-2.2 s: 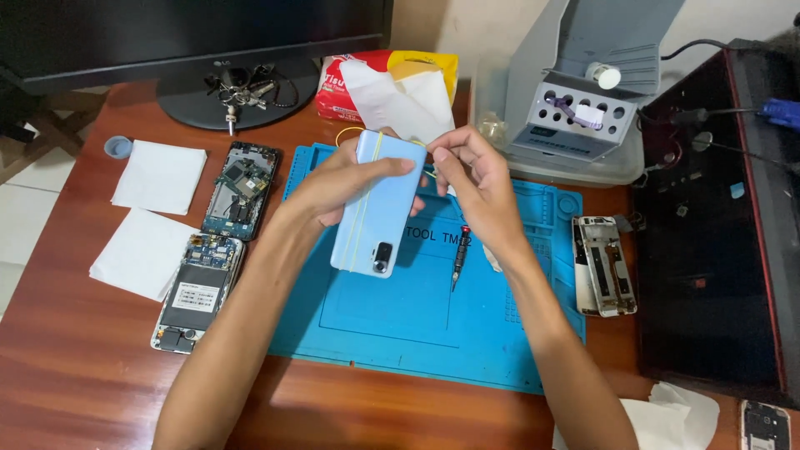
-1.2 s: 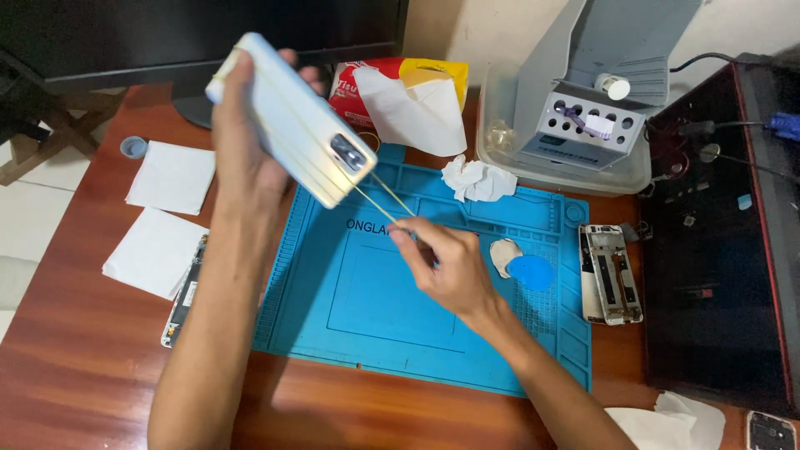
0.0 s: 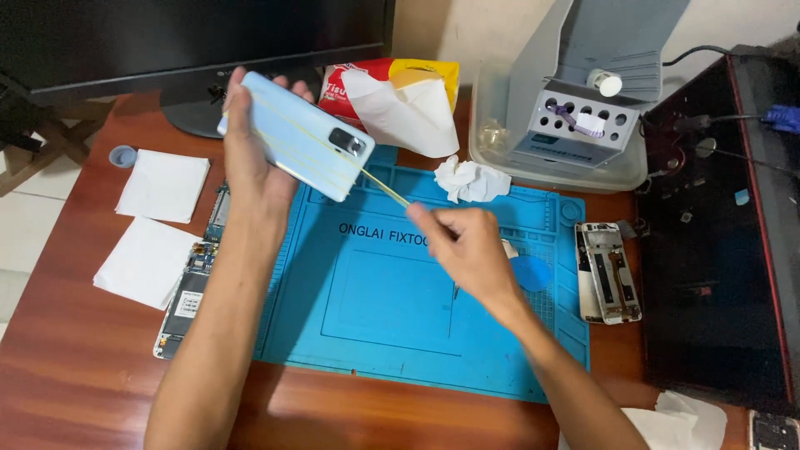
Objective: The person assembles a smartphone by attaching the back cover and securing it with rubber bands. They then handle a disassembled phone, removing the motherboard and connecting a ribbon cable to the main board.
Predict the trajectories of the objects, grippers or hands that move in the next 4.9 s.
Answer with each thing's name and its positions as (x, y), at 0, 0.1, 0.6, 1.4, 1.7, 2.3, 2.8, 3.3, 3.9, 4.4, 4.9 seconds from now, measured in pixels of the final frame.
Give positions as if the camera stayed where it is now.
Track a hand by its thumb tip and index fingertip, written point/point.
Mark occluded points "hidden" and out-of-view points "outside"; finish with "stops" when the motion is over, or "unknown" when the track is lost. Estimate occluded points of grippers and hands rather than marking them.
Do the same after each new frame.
light blue smartphone: (300, 136) (279, 131) (307, 131) (385, 205) (401, 216) (409, 226) (412, 230) (403, 236) (405, 236) (397, 241) (399, 241)
yellow rubber band: (380, 185) (380, 179) (403, 187) (424, 232) (432, 229) (440, 224) (445, 225) (439, 221) (440, 218) (437, 225) (438, 225)
left hand: (242, 87)/(245, 73) (217, 87)/(220, 77) (223, 79)/(243, 52) (413, 147)/(413, 142) (442, 178)/(437, 170) (450, 182)/(443, 183) (441, 183)/(445, 170) (437, 195)/(443, 184) (433, 192)/(441, 182) (437, 203)/(441, 191) (441, 211)/(448, 195)
right hand: (411, 213)/(437, 259) (454, 183)/(467, 242) (460, 193)/(451, 162) (417, 225)/(425, 189) (420, 205)/(423, 195) (437, 191)/(440, 192) (445, 187)/(440, 191) (435, 196)/(435, 195) (432, 195)/(432, 198) (434, 203)/(433, 205) (439, 205)/(437, 205)

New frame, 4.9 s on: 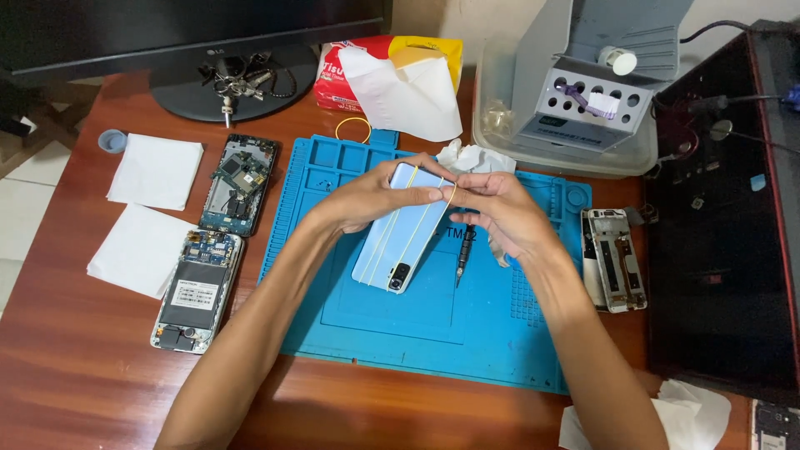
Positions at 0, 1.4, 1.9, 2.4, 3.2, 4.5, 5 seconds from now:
light blue smartphone: (401, 229) (408, 216) (410, 215) (410, 214) (432, 205) (418, 189) (386, 182)
yellow rubber band: (441, 212) (425, 220) (427, 219) (426, 218) (445, 208) (428, 190) (372, 179)
left hand: (445, 198)/(452, 182) (437, 143)/(426, 177) (446, 161)/(438, 166) (438, 159)/(437, 156) (406, 120)/(438, 147) (397, 137)/(416, 133) (366, 121)/(447, 149)
right hand: (443, 192)/(441, 192) (435, 187)/(437, 187) (437, 185)/(440, 184) (426, 191)/(431, 181) (438, 191)/(443, 161) (457, 184)/(453, 158) (456, 173)/(450, 144)

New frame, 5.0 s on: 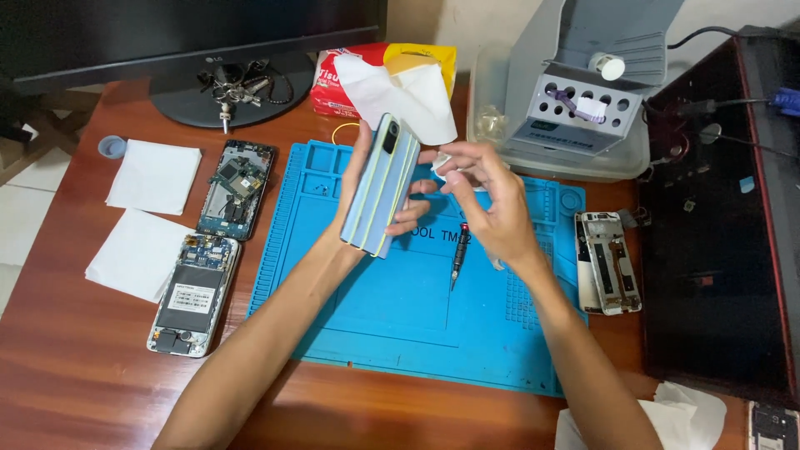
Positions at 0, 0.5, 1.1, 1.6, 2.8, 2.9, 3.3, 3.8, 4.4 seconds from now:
light blue smartphone: (380, 186) (374, 182) (394, 176) (412, 172) (464, 170) (461, 171) (454, 176) (450, 180) (531, 208)
left hand: (360, 127)/(440, 154) (349, 125)/(432, 146) (408, 141)/(404, 142) (425, 123)/(422, 121) (416, 161)/(422, 174) (415, 160)/(424, 171) (416, 168)/(422, 172) stops
right hand: (448, 176)/(442, 148) (437, 178)/(429, 154) (393, 217)/(410, 168) (398, 222)/(432, 147) (453, 220)/(476, 149) (448, 218)/(473, 150) (436, 219)/(464, 159) (435, 222)/(465, 163) (498, 242)/(534, 200)

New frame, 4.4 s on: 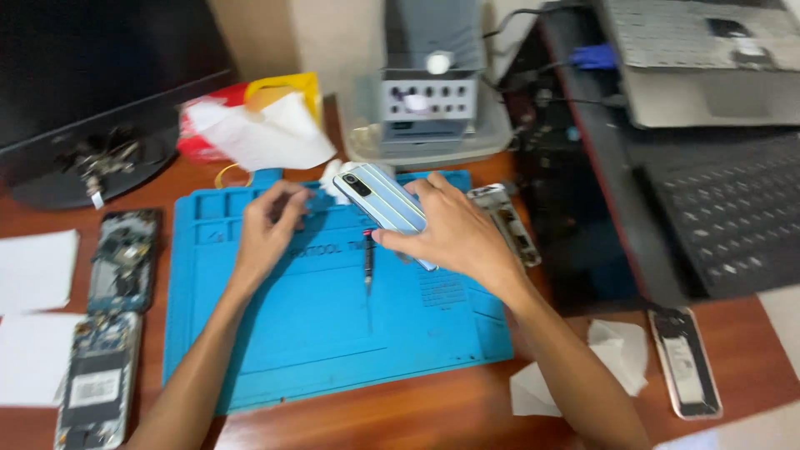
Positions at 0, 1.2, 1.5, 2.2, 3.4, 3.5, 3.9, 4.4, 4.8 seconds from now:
light blue smartphone: (382, 204) (762, 182) (751, 174) (796, 233) hidden hidden hidden hidden hidden
left hand: (305, 193)/(314, 195) (308, 197)/(314, 213) (314, 197)/(320, 214) (309, 198)/(318, 207) (290, 183)/(307, 192) (290, 184)/(306, 192) (290, 186)/(307, 194) (306, 193)/(317, 202) (318, 195)/(323, 205)
right hand: (375, 241)/(408, 195) (705, 204)/(771, 159) (702, 204)/(752, 159) (459, 230)/(447, 183) (362, 231)/(358, 220) (360, 231)/(356, 218) (364, 227)/(357, 219) (359, 223)/(354, 219) (357, 222)/(354, 218)

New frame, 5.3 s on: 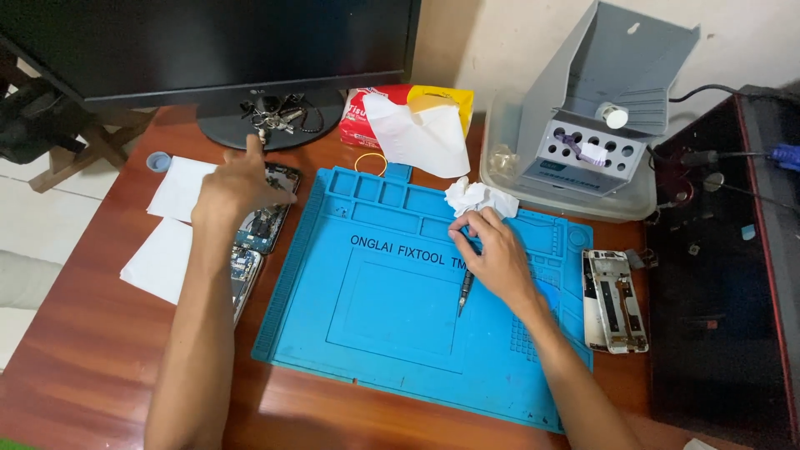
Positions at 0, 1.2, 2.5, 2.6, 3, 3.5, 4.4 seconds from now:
disassembled black phone frame: (266, 210) (272, 208) (424, 260) (415, 259) stops
phone motherboard: hidden hidden (430, 233) (435, 230) (462, 225) (462, 214) (457, 215)
left hand: (294, 202)/(255, 155) (307, 214)/(273, 161) (437, 253)/(417, 194) (446, 244)/(426, 185) (472, 257)/(466, 183) (399, 216)/(398, 210) (397, 239)/(398, 220)
right hand: (455, 234)/(453, 231) (456, 234)/(454, 231) (467, 217)/(466, 218) (468, 216)/(464, 219) (467, 223)/(470, 227) (477, 213)/(475, 227) (472, 215)/(467, 210)

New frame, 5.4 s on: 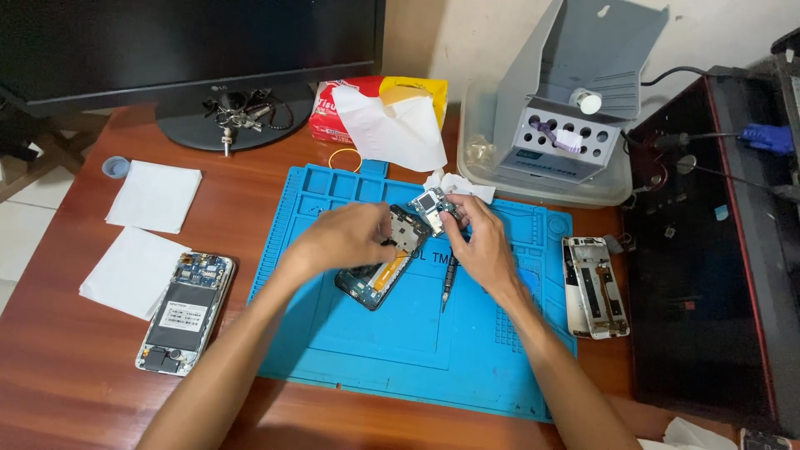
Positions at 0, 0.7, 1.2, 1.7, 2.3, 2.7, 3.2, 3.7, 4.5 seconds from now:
phone motherboard: (434, 209) (434, 209) (434, 209) (434, 210) (431, 216) (383, 187) (368, 177) (362, 180) (360, 177)
left hand: (398, 256)/(382, 237) (352, 233)/(353, 233) (355, 223)/(338, 223) (386, 210)/(382, 202) (442, 243)/(446, 198) (414, 204)/(407, 162) (375, 176)/(391, 155) (373, 184)/(383, 158) (352, 186)/(366, 166)
right hand: (444, 215)/(444, 196) (444, 215)/(445, 198) (443, 215)/(444, 198) (448, 210)/(441, 196) (440, 213)/(439, 198) (450, 209)/(443, 204) (452, 209)/(445, 204) (451, 209)/(445, 207) (341, 246)/(340, 238)

